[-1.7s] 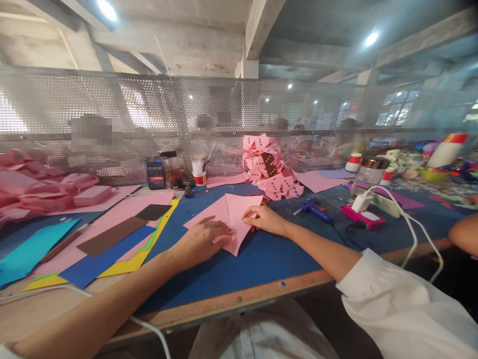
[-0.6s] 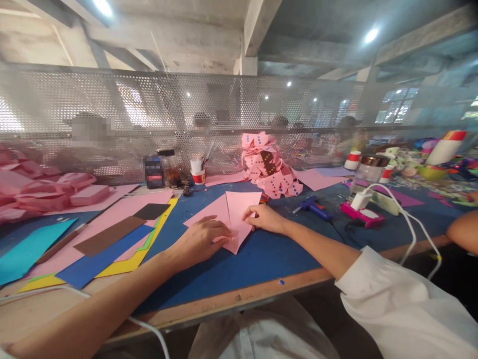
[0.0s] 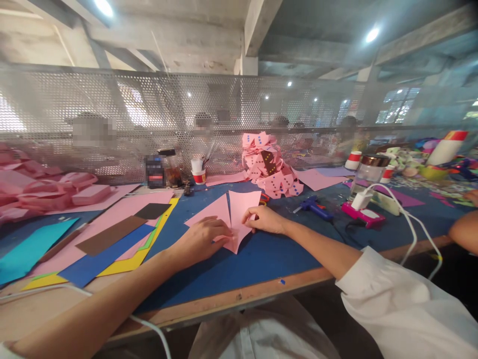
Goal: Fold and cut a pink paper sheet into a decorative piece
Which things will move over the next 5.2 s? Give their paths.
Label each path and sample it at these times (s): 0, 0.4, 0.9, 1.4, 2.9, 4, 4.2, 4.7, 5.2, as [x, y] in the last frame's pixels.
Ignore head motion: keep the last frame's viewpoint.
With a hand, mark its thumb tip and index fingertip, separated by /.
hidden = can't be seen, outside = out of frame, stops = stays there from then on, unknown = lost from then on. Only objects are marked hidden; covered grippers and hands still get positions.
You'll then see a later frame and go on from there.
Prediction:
left hand: [229, 237]/[233, 240] [229, 238]/[233, 240] [230, 238]/[234, 243] [229, 238]/[233, 244] [229, 240]/[234, 247] [229, 241]/[234, 250] [228, 242]/[233, 250] [228, 255]/[236, 253] [231, 255]/[238, 252]

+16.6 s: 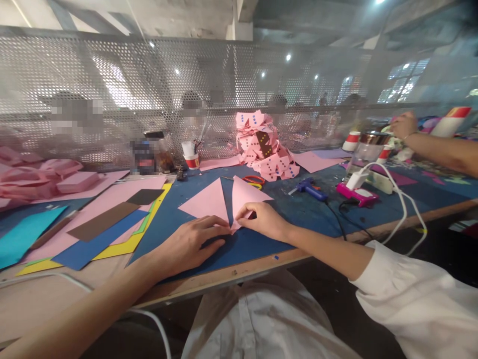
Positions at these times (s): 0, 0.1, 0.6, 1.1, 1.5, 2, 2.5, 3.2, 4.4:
pink paper triangle: [245, 194] [245, 194] [245, 195] [246, 194] [246, 194] [246, 192] [251, 194] [253, 195] [256, 194]
left hand: [223, 240]/[237, 234] [223, 240]/[237, 234] [222, 240]/[236, 234] [222, 240]/[236, 234] [222, 241]/[237, 233] [222, 240]/[234, 232] [222, 237]/[235, 233] [222, 239]/[233, 232] [228, 228]/[231, 234]
right hand: [239, 221]/[237, 221] [240, 221]/[237, 221] [240, 221]/[237, 221] [240, 220]/[238, 221] [240, 220]/[237, 220] [241, 217]/[237, 217] [242, 218]/[236, 218] [238, 229]/[235, 230] [235, 230]/[235, 229]

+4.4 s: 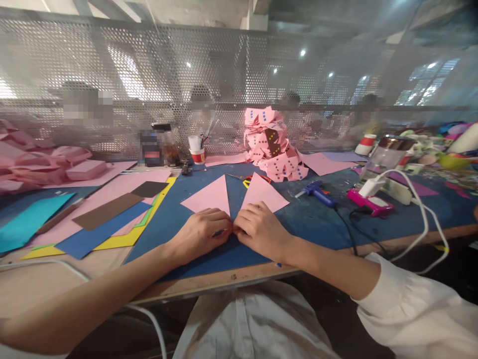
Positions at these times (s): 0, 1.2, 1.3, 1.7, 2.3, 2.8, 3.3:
left hand: [229, 228]/[232, 235] [229, 229]/[230, 237] [229, 229]/[230, 237] [229, 229]/[230, 236] [222, 230]/[233, 231] [215, 232]/[232, 233] [221, 231]/[234, 226]
right hand: [237, 231]/[237, 230] [237, 229]/[238, 231] [237, 229]/[238, 231] [236, 229]/[239, 230] [242, 230]/[238, 229] [245, 232]/[237, 236] [245, 227]/[236, 219]

